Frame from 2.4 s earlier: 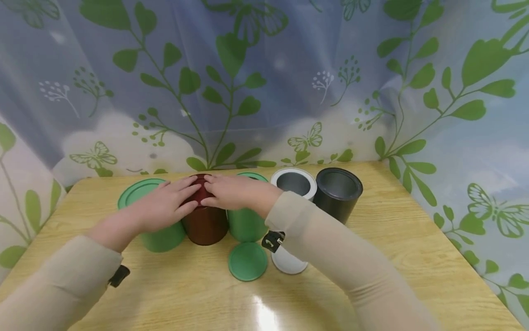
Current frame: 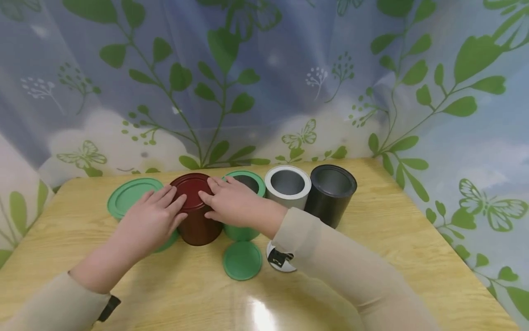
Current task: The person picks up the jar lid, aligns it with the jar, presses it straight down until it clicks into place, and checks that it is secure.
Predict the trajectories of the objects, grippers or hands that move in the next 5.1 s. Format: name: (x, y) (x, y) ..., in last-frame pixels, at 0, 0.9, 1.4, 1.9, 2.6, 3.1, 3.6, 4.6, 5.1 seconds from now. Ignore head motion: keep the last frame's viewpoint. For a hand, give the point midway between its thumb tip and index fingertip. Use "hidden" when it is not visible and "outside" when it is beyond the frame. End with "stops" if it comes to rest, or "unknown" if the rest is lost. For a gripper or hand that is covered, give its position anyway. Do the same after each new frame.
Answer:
left hand: (191, 205) (203, 201) (199, 202) (193, 203) (194, 203) (207, 197) (199, 202) (201, 206) (204, 213)

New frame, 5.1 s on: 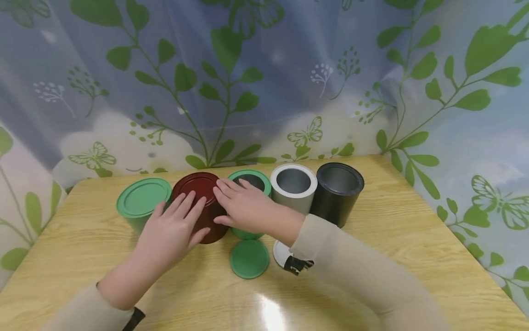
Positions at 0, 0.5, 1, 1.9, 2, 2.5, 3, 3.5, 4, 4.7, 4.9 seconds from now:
green jar lid: (250, 258) (250, 258) (250, 258) (250, 258) (250, 258) (249, 260) (249, 258) (248, 249) (248, 242) (248, 228) (248, 224)
left hand: (210, 212) (216, 224) (229, 244) (242, 258) (242, 260) (247, 261) (249, 261) (248, 253) (249, 246) (251, 232) (251, 228)
right hand: (217, 203) (229, 216) (244, 233) (261, 253) (261, 254) (258, 256) (256, 256) (257, 249) (259, 244) (261, 231) (261, 228)

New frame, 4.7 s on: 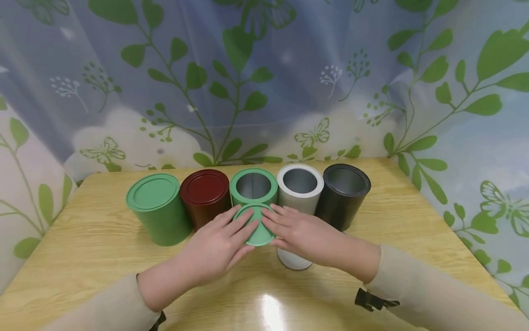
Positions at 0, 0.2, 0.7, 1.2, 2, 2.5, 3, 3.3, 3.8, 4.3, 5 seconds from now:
green jar lid: (255, 225) (255, 221) (256, 214) (255, 203) (254, 190) (254, 185) stops
left hand: (258, 230) (258, 226) (258, 219) (257, 210) (256, 198) unknown
right hand: (268, 229) (268, 226) (268, 218) (266, 209) (263, 196) (262, 190) unknown

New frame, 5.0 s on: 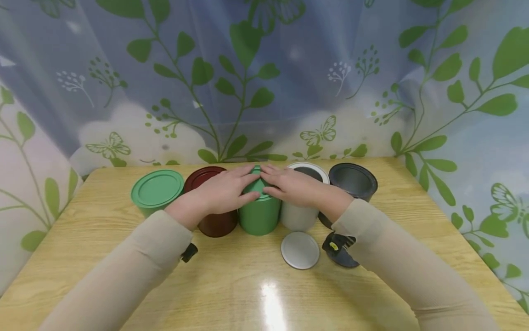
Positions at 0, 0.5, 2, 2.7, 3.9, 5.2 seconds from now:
left hand: (261, 183) (258, 182) (256, 185) (254, 190) (257, 193) (257, 193)

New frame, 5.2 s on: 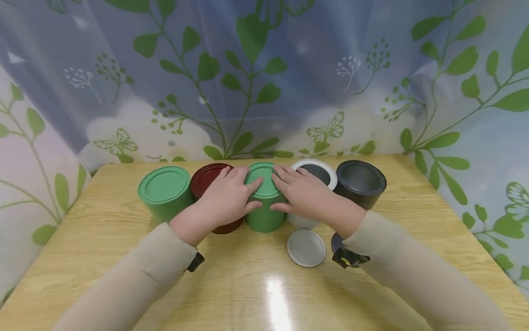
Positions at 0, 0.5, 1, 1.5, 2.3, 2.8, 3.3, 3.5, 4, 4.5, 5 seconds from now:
left hand: (263, 191) (265, 193) (266, 193) (262, 194) (262, 202) (269, 192) (269, 198) (268, 204) (274, 208) (285, 233) (288, 248)

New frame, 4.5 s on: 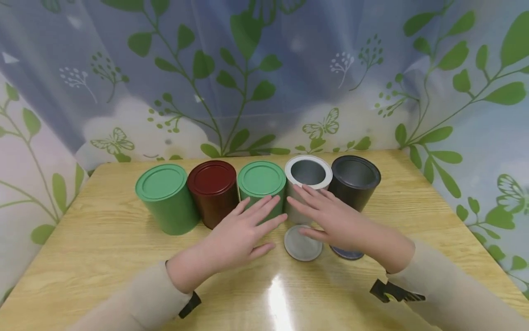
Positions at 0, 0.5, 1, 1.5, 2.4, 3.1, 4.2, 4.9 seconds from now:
white jar lid: (303, 243) (303, 243) (303, 243) (303, 242) (302, 235) (307, 217) (310, 184) (308, 172)
left hand: (280, 228) (285, 243) (294, 247) (298, 242) (297, 237) (304, 221) (306, 189) (307, 175)
right hand: (293, 213) (303, 233) (305, 243) (305, 243) (305, 237) (311, 222) (314, 189) unknown

